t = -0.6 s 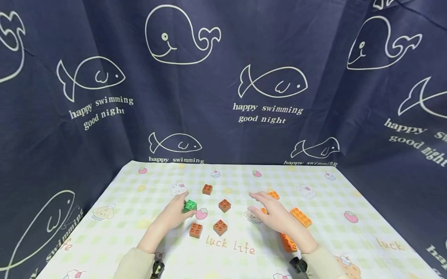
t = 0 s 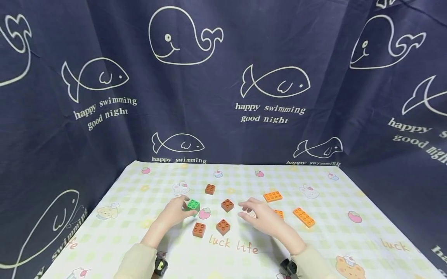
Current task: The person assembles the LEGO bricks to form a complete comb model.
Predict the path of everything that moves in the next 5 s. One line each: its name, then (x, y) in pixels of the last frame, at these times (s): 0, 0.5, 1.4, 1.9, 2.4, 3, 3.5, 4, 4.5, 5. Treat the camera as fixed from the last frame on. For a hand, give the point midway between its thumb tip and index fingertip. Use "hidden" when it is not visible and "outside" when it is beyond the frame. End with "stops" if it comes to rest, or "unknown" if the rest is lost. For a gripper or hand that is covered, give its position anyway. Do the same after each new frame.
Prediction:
green square brick: (193, 206) (193, 206) (191, 207) (191, 208) (191, 208) (191, 207) (195, 207) (205, 208) (217, 212) (227, 219)
brown square brick: (223, 227) (223, 227) (223, 226) (224, 226) (224, 225) (224, 226) (231, 225) (239, 222) (243, 220) (245, 218)
left hand: (196, 207) (196, 209) (196, 211) (195, 211) (194, 212) (195, 211) (199, 210) (209, 210) (220, 214) (230, 222)
right hand: (242, 210) (235, 218) (227, 226) (226, 229) (227, 229) (228, 230) (233, 227) (241, 224) (246, 221) (250, 220)

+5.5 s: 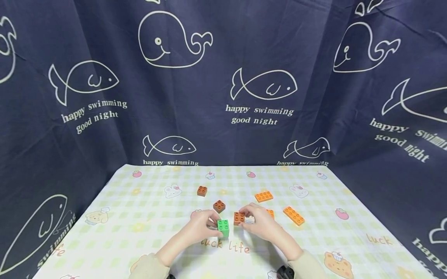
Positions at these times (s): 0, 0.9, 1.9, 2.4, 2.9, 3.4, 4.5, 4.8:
green square brick: (223, 227) (228, 237) (230, 242) stops
brown square brick: (239, 219) (233, 224) (228, 231) stops
left hand: (226, 230) (230, 238) stops
right hand: (243, 219) (237, 225) (233, 232) stops

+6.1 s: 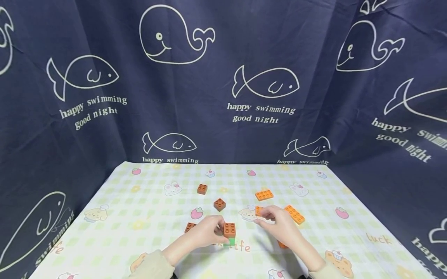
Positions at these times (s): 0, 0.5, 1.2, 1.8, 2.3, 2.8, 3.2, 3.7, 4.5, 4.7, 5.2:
flat orange rectangular brick: (282, 245) (282, 245) (282, 245) (280, 236) (279, 236) (280, 231) (278, 226) (274, 219) (257, 216) (252, 217) (244, 221)
right hand: (262, 219) (277, 225) (283, 234) (283, 238) (284, 238) (285, 233) (283, 227) (279, 220) (261, 214) (257, 215) (249, 220)

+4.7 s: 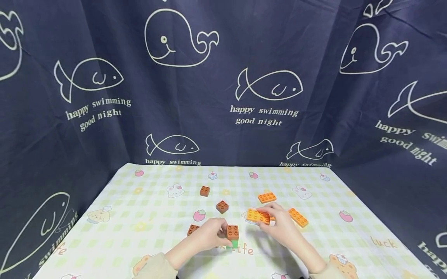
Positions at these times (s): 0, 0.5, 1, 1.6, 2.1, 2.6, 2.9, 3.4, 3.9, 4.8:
flat orange rectangular brick: (258, 217) (250, 221) (246, 222) (241, 227) (240, 229) stops
right hand: (261, 217) (252, 222) (248, 223) (244, 228) (241, 230) stops

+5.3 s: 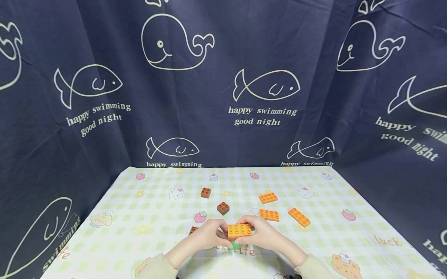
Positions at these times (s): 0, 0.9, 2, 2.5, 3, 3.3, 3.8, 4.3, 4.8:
brown square brick: (193, 230) (193, 230) (193, 230) (196, 232) (196, 231) (196, 230) (198, 227) (206, 217) (216, 217)
left hand: (235, 242) (225, 230) (210, 230) (204, 232) (203, 231) (202, 233) (202, 232) (209, 219) (220, 218)

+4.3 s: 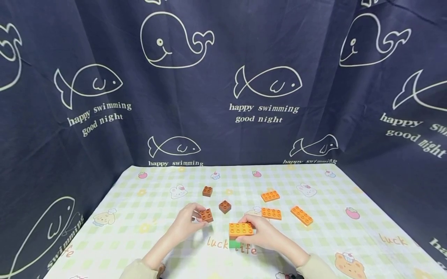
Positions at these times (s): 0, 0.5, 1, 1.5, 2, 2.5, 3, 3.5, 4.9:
brown square brick: (207, 216) (217, 216) (226, 220) (231, 223) stops
left hand: (210, 218) (221, 217) (230, 221) (235, 223) (237, 225) (239, 226) stops

